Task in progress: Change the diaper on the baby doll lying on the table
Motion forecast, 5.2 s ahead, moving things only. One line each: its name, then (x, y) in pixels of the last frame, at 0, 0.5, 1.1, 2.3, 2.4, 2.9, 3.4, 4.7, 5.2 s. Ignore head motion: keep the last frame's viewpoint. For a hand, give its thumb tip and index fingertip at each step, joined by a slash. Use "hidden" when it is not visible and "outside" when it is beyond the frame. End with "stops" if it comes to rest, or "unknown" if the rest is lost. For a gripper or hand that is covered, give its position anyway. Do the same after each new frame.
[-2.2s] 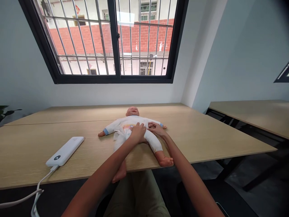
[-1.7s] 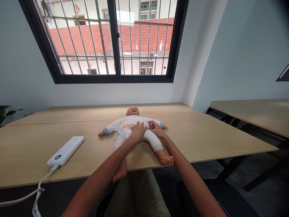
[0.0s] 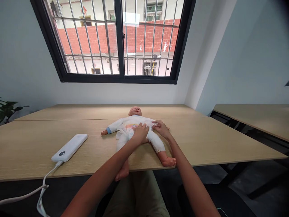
left hand: (148, 141)/(148, 130) (149, 140)/(148, 130) (150, 148)/(152, 133) (138, 131)/(140, 128) (128, 125)/(131, 125) (116, 136)/(115, 136) (120, 121)/(119, 122) (119, 121)/(117, 124) (119, 123)/(118, 125)
right hand: (152, 127)/(152, 122) (151, 124)/(150, 125) (141, 125)/(139, 119) (141, 125)/(144, 120) (143, 122)/(146, 118) (146, 117)/(148, 118) (123, 125)/(125, 123) (120, 125)/(120, 123) (123, 123)/(123, 121)

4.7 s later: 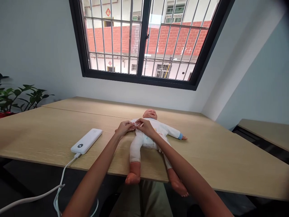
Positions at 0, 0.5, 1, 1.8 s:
left hand: (136, 123)/(133, 125) (137, 124)/(134, 126) (136, 124)/(133, 126) (148, 130)/(148, 133)
right hand: (136, 127)/(136, 125) (139, 125)/(138, 122) (141, 125)/(140, 126) (153, 116)/(148, 122)

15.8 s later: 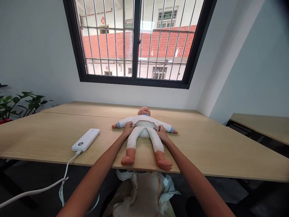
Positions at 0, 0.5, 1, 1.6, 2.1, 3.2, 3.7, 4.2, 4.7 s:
left hand: (136, 127)/(132, 127) (138, 127)/(134, 128) (133, 128)/(131, 127) (134, 126)/(133, 126) (131, 122)/(129, 123) (136, 124)/(135, 124) (137, 126)/(136, 125) (136, 122)/(134, 126) (135, 125)/(136, 125)

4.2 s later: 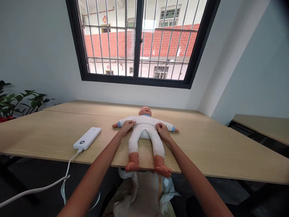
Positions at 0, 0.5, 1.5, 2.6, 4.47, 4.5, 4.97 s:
right hand: (156, 124)/(156, 126) (156, 127)/(153, 126) (157, 124)/(155, 125) (154, 127)/(152, 126) (155, 128)/(157, 128) (156, 128)/(157, 128) (152, 173)/(152, 149)

